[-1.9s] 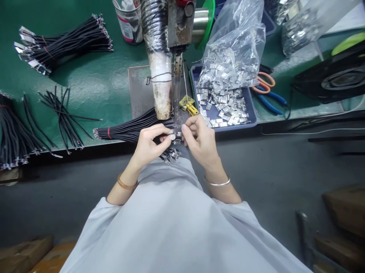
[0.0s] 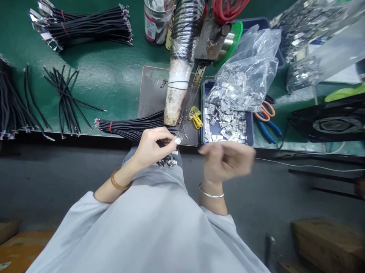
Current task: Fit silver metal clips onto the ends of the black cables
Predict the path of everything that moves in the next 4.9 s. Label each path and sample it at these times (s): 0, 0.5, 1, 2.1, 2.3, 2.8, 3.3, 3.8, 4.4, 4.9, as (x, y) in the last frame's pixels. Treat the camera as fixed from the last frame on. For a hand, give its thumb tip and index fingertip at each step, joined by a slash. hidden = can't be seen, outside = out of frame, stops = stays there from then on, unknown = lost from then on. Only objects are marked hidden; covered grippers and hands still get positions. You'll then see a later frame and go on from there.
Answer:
silver metal clip: hidden hidden (223, 129) (176, 136) (176, 136) (176, 138) (176, 136) (179, 137) (180, 133) (179, 133)
left hand: (176, 139)/(175, 147) (161, 120)/(165, 124) (164, 131)/(164, 134) (173, 137)/(171, 142) (174, 139)/(172, 144) (174, 141)/(172, 145) (174, 140)/(173, 143) (179, 140)/(175, 143) (177, 133)/(178, 136) (176, 135)/(178, 138)
right hand: (194, 141)/(196, 140) (220, 125)/(222, 130) (225, 130)/(228, 133) (175, 139)/(174, 140) (176, 139)/(175, 140) (176, 142)/(176, 142) (177, 141)/(176, 144) (189, 141)/(187, 142) (182, 139)/(179, 146) (181, 142)/(179, 149)

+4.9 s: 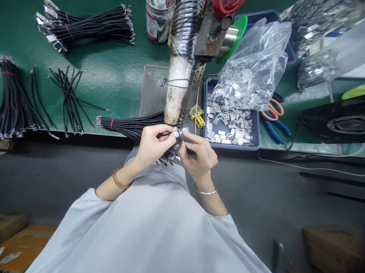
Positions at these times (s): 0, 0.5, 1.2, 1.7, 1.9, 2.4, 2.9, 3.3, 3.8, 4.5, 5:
silver metal clip: (180, 133) (181, 132) (181, 135) (182, 142) (179, 139) (178, 138) (183, 134) (183, 132) (180, 131) (177, 146) hidden
left hand: (176, 134)/(178, 138) (176, 132)/(179, 136) (175, 138)/(181, 139) (176, 142)/(174, 146) (175, 140)/(172, 148) (175, 142)/(178, 145) (178, 138)/(178, 140) (178, 135)/(180, 137) (177, 132)/(180, 136) (172, 147)/(169, 149) (160, 120)/(162, 125)
right hand: (181, 141)/(179, 149) (182, 136)/(179, 138) (182, 140)/(180, 145) (187, 136)/(190, 141) (185, 134)/(188, 139) (177, 140)/(176, 144) (218, 142)/(224, 139) (185, 135)/(182, 139) (183, 135)/(181, 139) (239, 130)/(239, 131) (214, 124)/(215, 125)

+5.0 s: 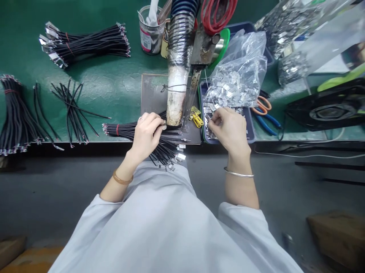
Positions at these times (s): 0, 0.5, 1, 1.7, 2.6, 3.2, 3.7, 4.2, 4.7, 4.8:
silver metal clip: hidden (225, 122) (225, 123) (181, 137) (183, 137) (183, 134) (184, 132) stops
left hand: (163, 123)/(165, 128) (177, 138)/(182, 140) (178, 139)/(180, 140) (181, 141)/(181, 143) (178, 140)/(177, 146) (180, 137)/(180, 140) (180, 133)/(183, 137) stops
right hand: (212, 122)/(214, 124) (223, 124)/(224, 131) (226, 124)/(225, 127) (183, 141)/(181, 141) (191, 144)/(190, 144) (185, 144)/(185, 145) (186, 138)/(185, 141) stops

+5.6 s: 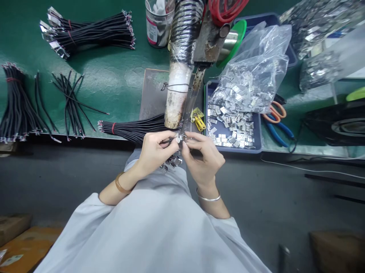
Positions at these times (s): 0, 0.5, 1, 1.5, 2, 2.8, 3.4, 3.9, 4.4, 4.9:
silver metal clip: hidden hidden hidden hidden hidden hidden (229, 125) (181, 137) stops
left hand: (176, 139)/(182, 141) (175, 146)/(180, 149) (176, 141)/(180, 144) (177, 136)/(181, 141) (177, 137)/(179, 144) (168, 145)/(168, 150) (171, 139)/(174, 139) (175, 142)/(179, 141) (178, 143)/(177, 145) (175, 141)/(173, 145)
right hand: (183, 142)/(183, 148) (187, 138)/(190, 142) (206, 146)/(211, 140) (183, 139)/(181, 144) (183, 139)/(183, 145) (241, 135)/(245, 131) (230, 124)/(230, 128) (183, 141)/(181, 142) (181, 142)/(179, 144) (192, 142)/(187, 141)

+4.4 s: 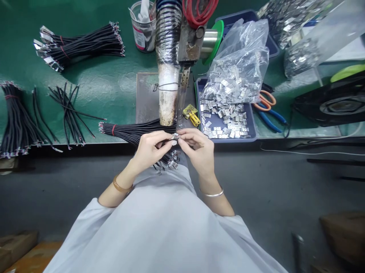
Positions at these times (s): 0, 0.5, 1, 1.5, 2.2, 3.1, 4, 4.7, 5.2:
left hand: (175, 140)/(175, 142) (173, 139)/(171, 143) (174, 135)/(175, 139) (175, 133)/(175, 137) (173, 135)/(177, 136) (173, 135)/(179, 137) (171, 138)/(170, 148) (173, 137)/(175, 140) (175, 134)/(176, 138)
right hand: (178, 139)/(176, 141) (188, 137)/(183, 137) (183, 139)/(182, 141) (180, 138)/(178, 143) (182, 137)/(181, 140) (179, 137)/(180, 143) (184, 137)/(183, 139) (201, 138)/(203, 135) (180, 135)/(180, 139)

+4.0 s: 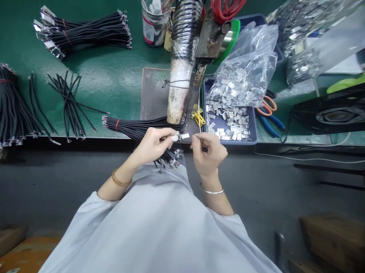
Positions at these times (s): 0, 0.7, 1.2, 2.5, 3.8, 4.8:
black cable bundle with red band: (139, 130) (140, 130) (140, 130) (144, 132) (107, 188) (132, 135)
left hand: (177, 136)/(175, 146) (179, 135)/(180, 138) (182, 132)/(181, 137) (146, 144)/(161, 146) (106, 158)/(109, 162) (84, 114)/(84, 114)
right hand: (190, 136)/(189, 138) (209, 138)/(211, 135) (187, 134)/(186, 138) (227, 153)/(230, 148) (139, 173)/(145, 172) (155, 131)/(151, 136)

